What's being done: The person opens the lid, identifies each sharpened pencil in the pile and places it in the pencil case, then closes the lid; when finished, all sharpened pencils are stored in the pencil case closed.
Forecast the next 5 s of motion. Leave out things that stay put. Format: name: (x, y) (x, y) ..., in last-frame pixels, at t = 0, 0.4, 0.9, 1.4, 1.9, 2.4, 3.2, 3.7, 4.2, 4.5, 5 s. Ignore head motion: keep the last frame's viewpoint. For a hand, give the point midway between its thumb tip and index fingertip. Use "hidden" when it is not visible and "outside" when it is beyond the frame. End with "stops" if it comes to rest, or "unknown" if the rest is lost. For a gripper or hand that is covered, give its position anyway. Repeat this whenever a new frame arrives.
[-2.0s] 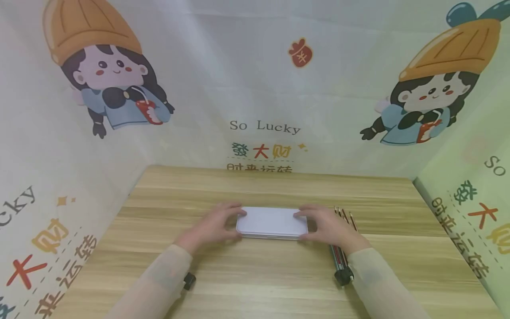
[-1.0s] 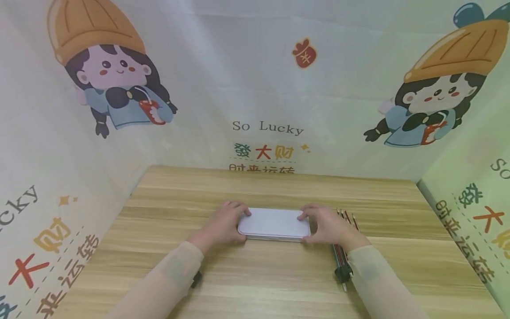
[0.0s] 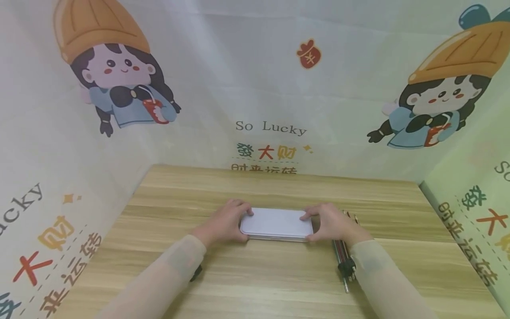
white hinged pencil case: (277, 224) (276, 225) (276, 225) (276, 224) (276, 224) (275, 220) (276, 216) (276, 213) stops
right hand: (294, 225) (295, 223) (295, 224) (294, 216) (295, 206) (298, 197) (299, 193) (298, 190) (296, 191) (295, 191) (304, 196)

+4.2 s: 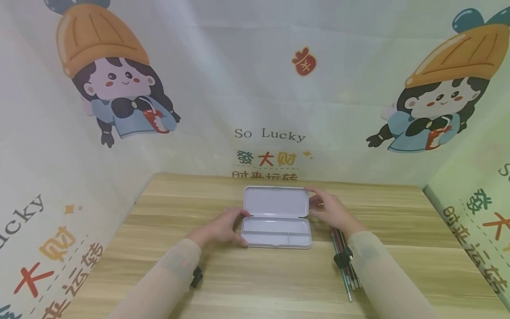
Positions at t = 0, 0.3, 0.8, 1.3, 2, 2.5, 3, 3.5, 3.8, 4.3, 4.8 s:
red pencil: hidden hidden hidden hidden (369, 250) (369, 250) (372, 252) (374, 249) (376, 245) (369, 236) (349, 232)
right hand: (297, 196) (296, 197) (305, 202) (320, 209) (342, 220) (350, 229) (349, 232) (350, 231) (347, 228) (337, 225) (320, 223)

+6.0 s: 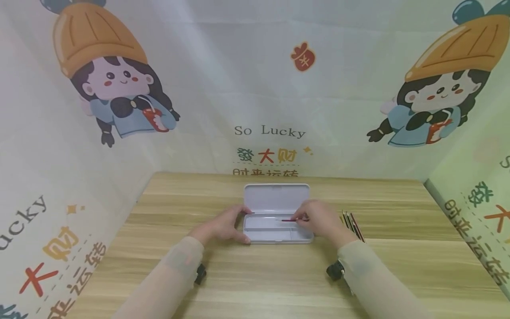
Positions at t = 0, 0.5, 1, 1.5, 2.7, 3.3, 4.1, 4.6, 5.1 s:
red pencil: (309, 220) (293, 221) (282, 222) (279, 226) stops
right hand: (286, 217) (271, 218) (263, 218) (260, 220) (294, 221) (321, 222) (341, 228) stops

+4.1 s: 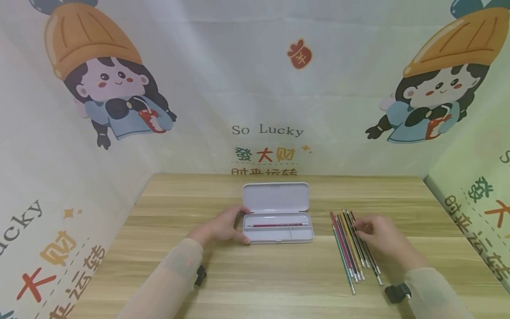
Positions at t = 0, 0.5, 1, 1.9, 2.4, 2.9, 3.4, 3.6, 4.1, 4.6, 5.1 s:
black pencil: (366, 252) (366, 252) (367, 252) (373, 255) (368, 246) (360, 239) (351, 235) (345, 233) (329, 229) (313, 226) (304, 222)
right hand: (341, 226) (344, 227) (342, 225) (344, 224) (340, 220) (329, 222) (318, 222) (314, 223) (300, 222) (288, 220) (278, 219)

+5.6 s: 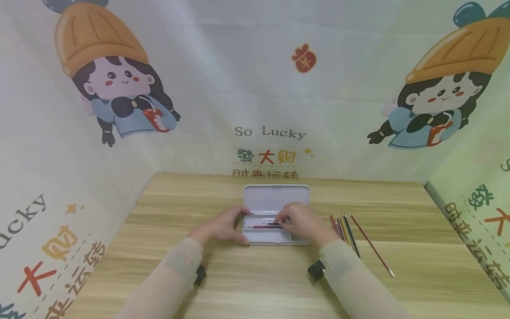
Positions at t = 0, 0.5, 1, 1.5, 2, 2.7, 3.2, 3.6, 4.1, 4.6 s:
black pencil: (296, 223) (288, 222) (282, 222) (281, 223) (279, 225) stops
right hand: (271, 220) (263, 218) (259, 219) (259, 219) (263, 218) (270, 217) (287, 220) (303, 220) (323, 224) (336, 228)

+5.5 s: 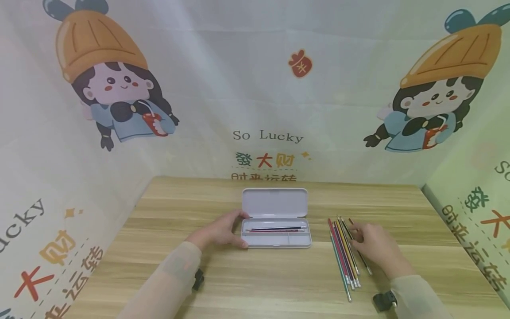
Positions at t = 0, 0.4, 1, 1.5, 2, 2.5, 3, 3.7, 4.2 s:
dark striped pencil: (353, 244) (356, 243) (358, 242) (354, 238) (343, 236) (332, 237) (317, 233) (306, 229) (294, 226)
right hand: (338, 230) (339, 232) (339, 232) (335, 230) (326, 232) (317, 232) (303, 228) (292, 223) (282, 220)

